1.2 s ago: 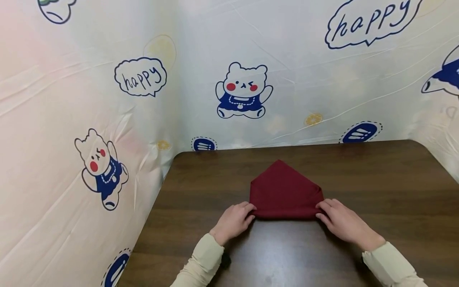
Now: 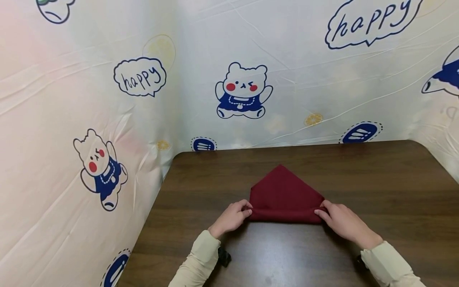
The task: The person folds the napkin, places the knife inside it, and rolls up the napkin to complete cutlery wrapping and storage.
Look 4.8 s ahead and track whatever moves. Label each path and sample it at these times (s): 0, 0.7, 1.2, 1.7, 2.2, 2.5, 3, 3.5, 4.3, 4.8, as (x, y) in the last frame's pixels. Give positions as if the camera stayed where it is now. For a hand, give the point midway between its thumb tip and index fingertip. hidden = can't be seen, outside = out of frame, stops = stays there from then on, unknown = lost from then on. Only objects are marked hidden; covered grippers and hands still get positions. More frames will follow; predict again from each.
left hand: (246, 211) (244, 211) (244, 212) (243, 213) (247, 215) (249, 220) (249, 221) (248, 219) (247, 213) (246, 210)

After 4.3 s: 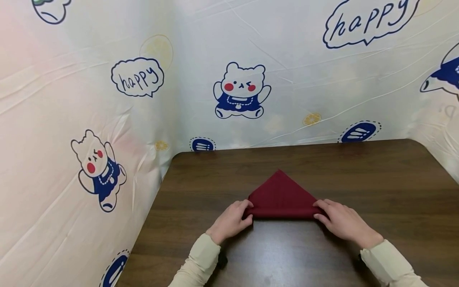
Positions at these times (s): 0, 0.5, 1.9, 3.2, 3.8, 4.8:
left hand: (246, 213) (245, 210) (243, 207) (247, 212) (245, 211) (244, 202)
right hand: (308, 213) (308, 212) (310, 210) (308, 213) (309, 214) (306, 202)

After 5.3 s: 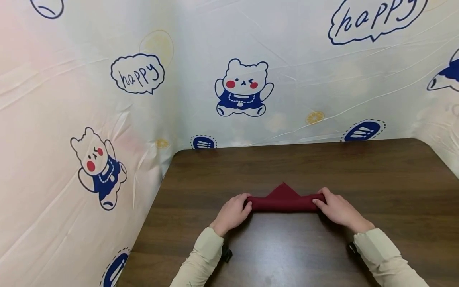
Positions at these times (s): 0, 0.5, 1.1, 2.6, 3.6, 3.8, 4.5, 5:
left hand: (245, 201) (245, 201) (245, 203) (258, 210) (259, 204) (259, 205) (259, 202) (256, 203)
right hand: (309, 200) (312, 204) (312, 205) (301, 213) (298, 204) stops

